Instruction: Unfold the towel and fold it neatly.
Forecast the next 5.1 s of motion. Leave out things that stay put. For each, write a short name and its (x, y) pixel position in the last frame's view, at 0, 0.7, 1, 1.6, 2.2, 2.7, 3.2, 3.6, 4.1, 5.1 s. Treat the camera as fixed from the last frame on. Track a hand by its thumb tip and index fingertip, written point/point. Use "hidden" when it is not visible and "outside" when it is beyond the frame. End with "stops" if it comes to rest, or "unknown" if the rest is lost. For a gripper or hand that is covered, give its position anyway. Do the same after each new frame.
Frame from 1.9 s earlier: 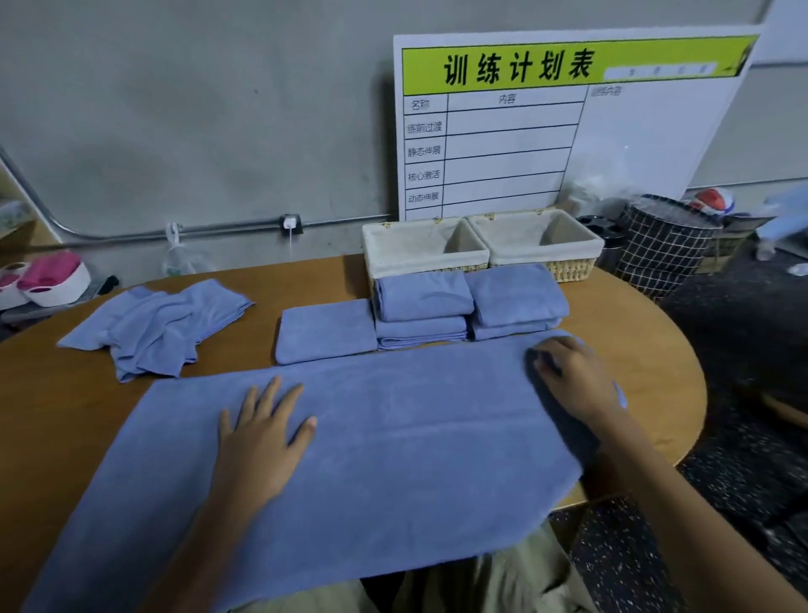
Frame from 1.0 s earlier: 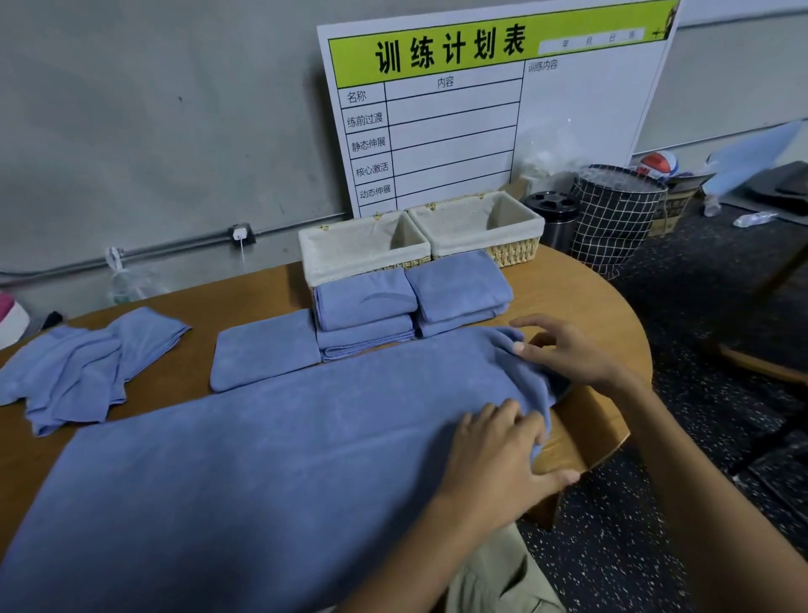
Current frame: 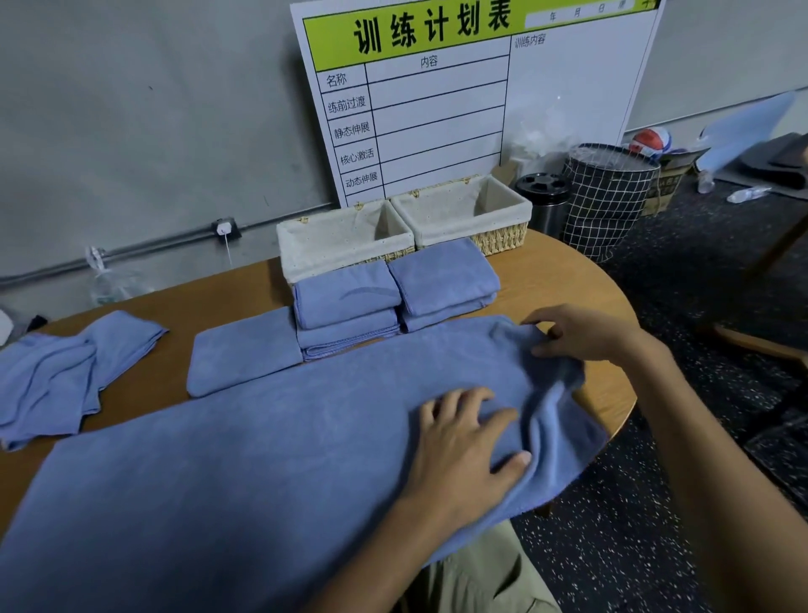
blue towel with printed logo: (297, 458) (327, 455) (323, 458) (313, 464) (309, 464) (305, 466) (303, 467) (306, 470) (285, 513) (274, 476)
left hand: (526, 455)/(515, 416) (364, 401)/(342, 369) (279, 427)/(248, 397) (227, 416)/(211, 406) (181, 416)/(176, 418) (200, 405)/(182, 417) (203, 404)/(197, 405) (218, 396)/(217, 397) (208, 510)/(184, 508) (158, 533)/(151, 519)
right hand: (534, 352)/(523, 329) (466, 360)/(465, 332) (458, 357)/(458, 326) (444, 355)/(453, 340) (345, 353)/(343, 346) (335, 355)/(341, 354) (330, 352)/(340, 346) (343, 364)/(365, 354) (380, 437)/(399, 418) (385, 417)/(415, 408)

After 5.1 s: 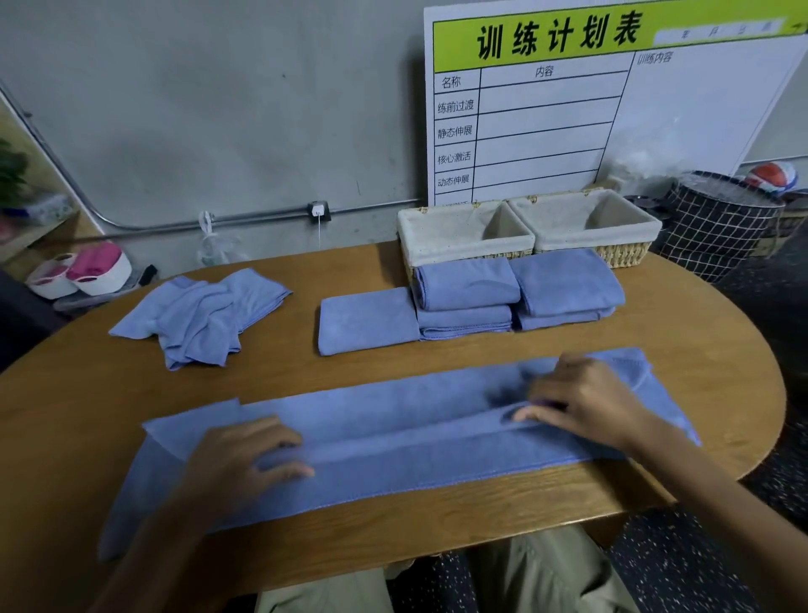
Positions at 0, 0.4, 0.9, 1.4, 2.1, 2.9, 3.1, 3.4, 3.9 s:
left hand: (311, 461)/(297, 450) (302, 484)/(276, 476) (265, 514)/(263, 496) (224, 476)/(217, 491) (168, 432)/(163, 437) (158, 417)/(153, 420) stops
right hand: (515, 403)/(537, 402) (515, 427)/(536, 423) (566, 458)/(564, 428) (599, 412)/(624, 423) (587, 368)/(587, 365) (622, 348)/(622, 343) (625, 347)/(623, 346) (619, 348)/(617, 346) (620, 350)/(616, 347)

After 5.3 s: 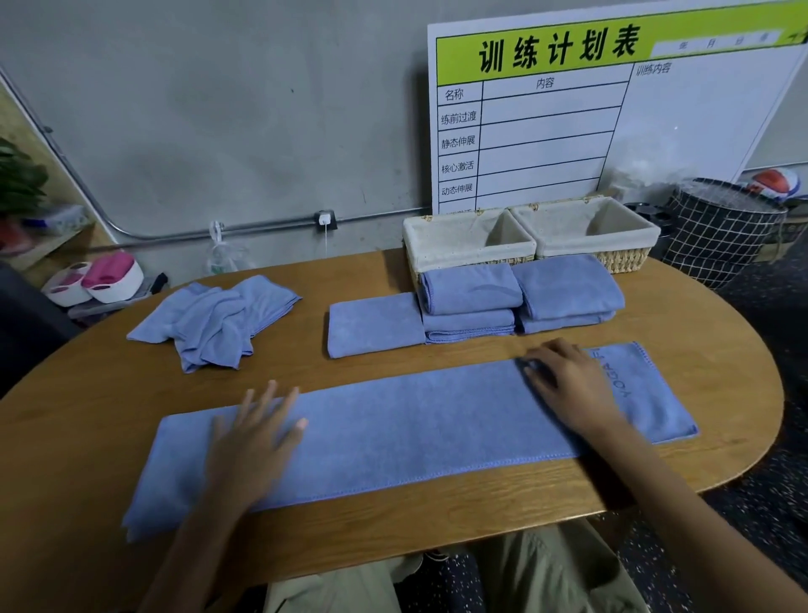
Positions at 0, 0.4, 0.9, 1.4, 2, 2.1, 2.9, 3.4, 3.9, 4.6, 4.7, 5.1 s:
left hand: (299, 424)/(294, 387) (237, 423)/(239, 412) (201, 447)/(205, 419) (167, 462)/(156, 455) (150, 467)/(144, 466) (154, 469)/(151, 465) (157, 481)/(143, 461) (138, 491)/(131, 467) (290, 429)/(290, 407) (296, 441)/(284, 413) (335, 419)/(329, 408) (658, 439)/(629, 414)
right hand: (531, 371)/(529, 362) (567, 364)/(560, 359) (536, 379)/(529, 356) (536, 378)/(529, 355) (535, 378)/(529, 357) (534, 379)/(529, 358) (533, 376)/(530, 359) (535, 377)/(529, 358) (533, 378)/(527, 359) (638, 355)/(634, 343) (630, 352)/(629, 340) (617, 345)/(627, 351)

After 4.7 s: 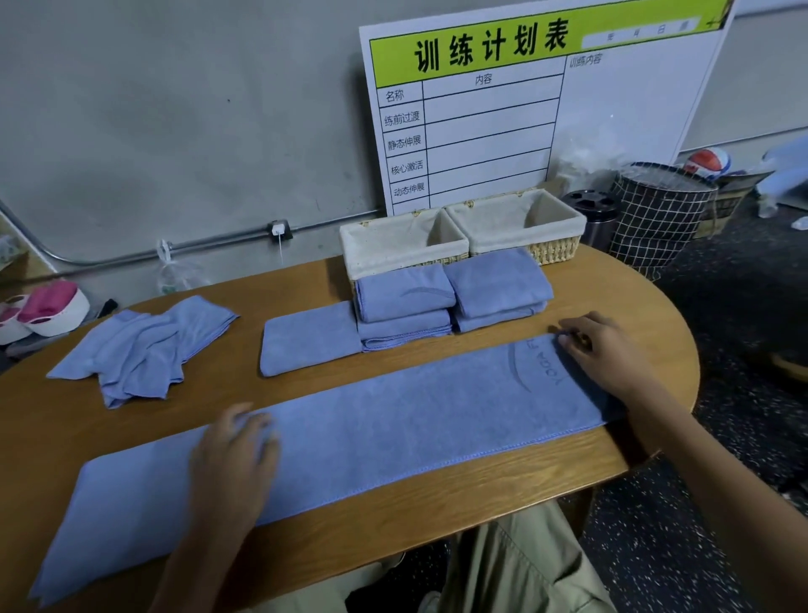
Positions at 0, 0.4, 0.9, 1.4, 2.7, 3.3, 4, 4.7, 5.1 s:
blue towel with printed logo: (360, 435) (360, 438) (356, 437) (356, 438) (362, 428) (323, 439) (261, 451) (195, 473) (216, 477)
left hand: (270, 440)/(265, 430) (583, 426)/(558, 404) (563, 398)/(568, 383) (577, 417)/(565, 407) (548, 360)/(524, 372) (420, 365)/(426, 376) (243, 396)/(252, 411) (80, 470)/(93, 489) (49, 524)/(18, 572)
right hand: (562, 341)/(562, 329) (549, 336)/(559, 341) (558, 322)/(561, 320) (555, 322)/(553, 322) (525, 310)/(522, 317) (410, 300)/(414, 311) (234, 331)/(240, 342) (87, 391)/(101, 404) (66, 445)/(82, 451)

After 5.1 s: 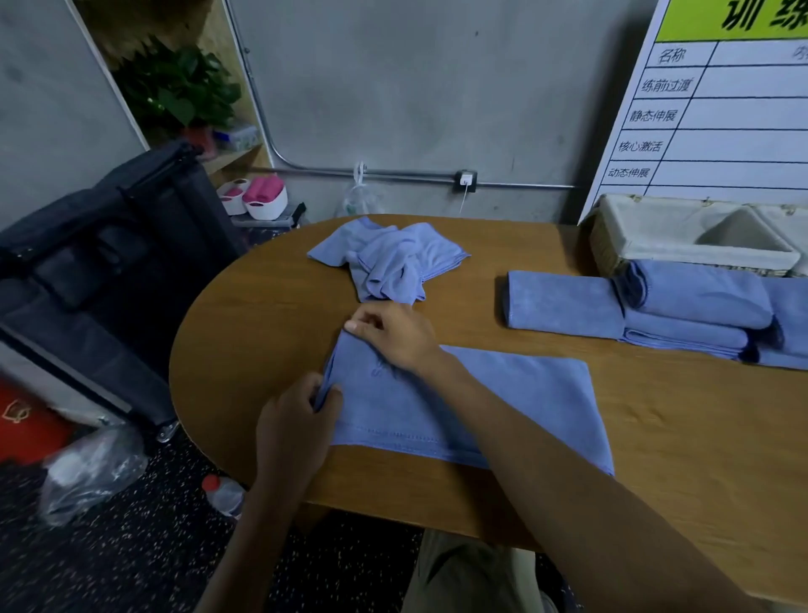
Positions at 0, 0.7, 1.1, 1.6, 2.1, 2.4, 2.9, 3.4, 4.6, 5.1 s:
blue towel with printed logo: (461, 404) (450, 407) (454, 406) (458, 400) (473, 396) (477, 397) (475, 392) (444, 383) (480, 382) (480, 377)
left hand: (333, 384)/(312, 412) (465, 383)/(454, 352) (425, 383)/(398, 342) (494, 402)/(486, 376) (639, 482)/(621, 457) (614, 464)/(625, 460) (603, 442)/(589, 453) (452, 389)/(462, 381) (473, 416)/(471, 404) (493, 441)/(490, 415)
right hand: (348, 322)/(354, 333) (525, 332)/(525, 338) (555, 342)/(551, 342) (553, 364)/(567, 370) (564, 355)/(576, 358) (570, 357)/(571, 346) (597, 334)/(573, 334) (487, 321)/(480, 306) (525, 368)/(540, 354) (534, 402)/(515, 371)

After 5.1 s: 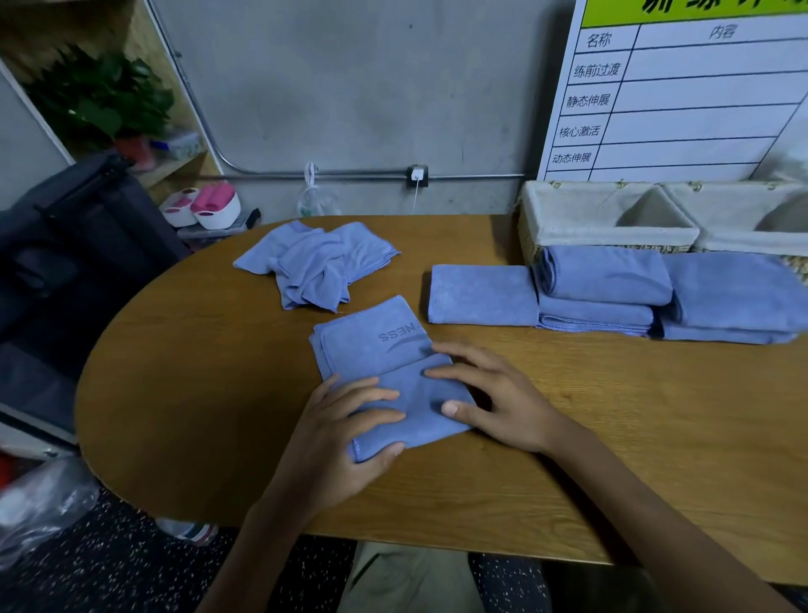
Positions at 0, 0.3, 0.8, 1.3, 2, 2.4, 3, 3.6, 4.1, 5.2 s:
blue towel with printed logo: (389, 377) (388, 376) (389, 372) (381, 361) (376, 358) (379, 358) (374, 353) (379, 356) (387, 357) (479, 272)
left hand: (401, 441)/(401, 414) (402, 442)/(398, 411) (394, 435)/(398, 407) (380, 423)/(368, 356) (343, 335)/(308, 305) (339, 331)/(330, 312) (340, 350)/(306, 331) (351, 358)/(326, 334) (357, 363)/(330, 339) (462, 255)/(443, 228)
right hand: (441, 397)/(427, 366) (436, 440)/(417, 375) (440, 425)/(417, 377) (423, 380)/(422, 363) (413, 324)/(416, 299) (410, 308)/(423, 299) (410, 346)/(418, 318) (398, 338)/(414, 309) (411, 337)/(423, 289) (504, 253)/(500, 253)

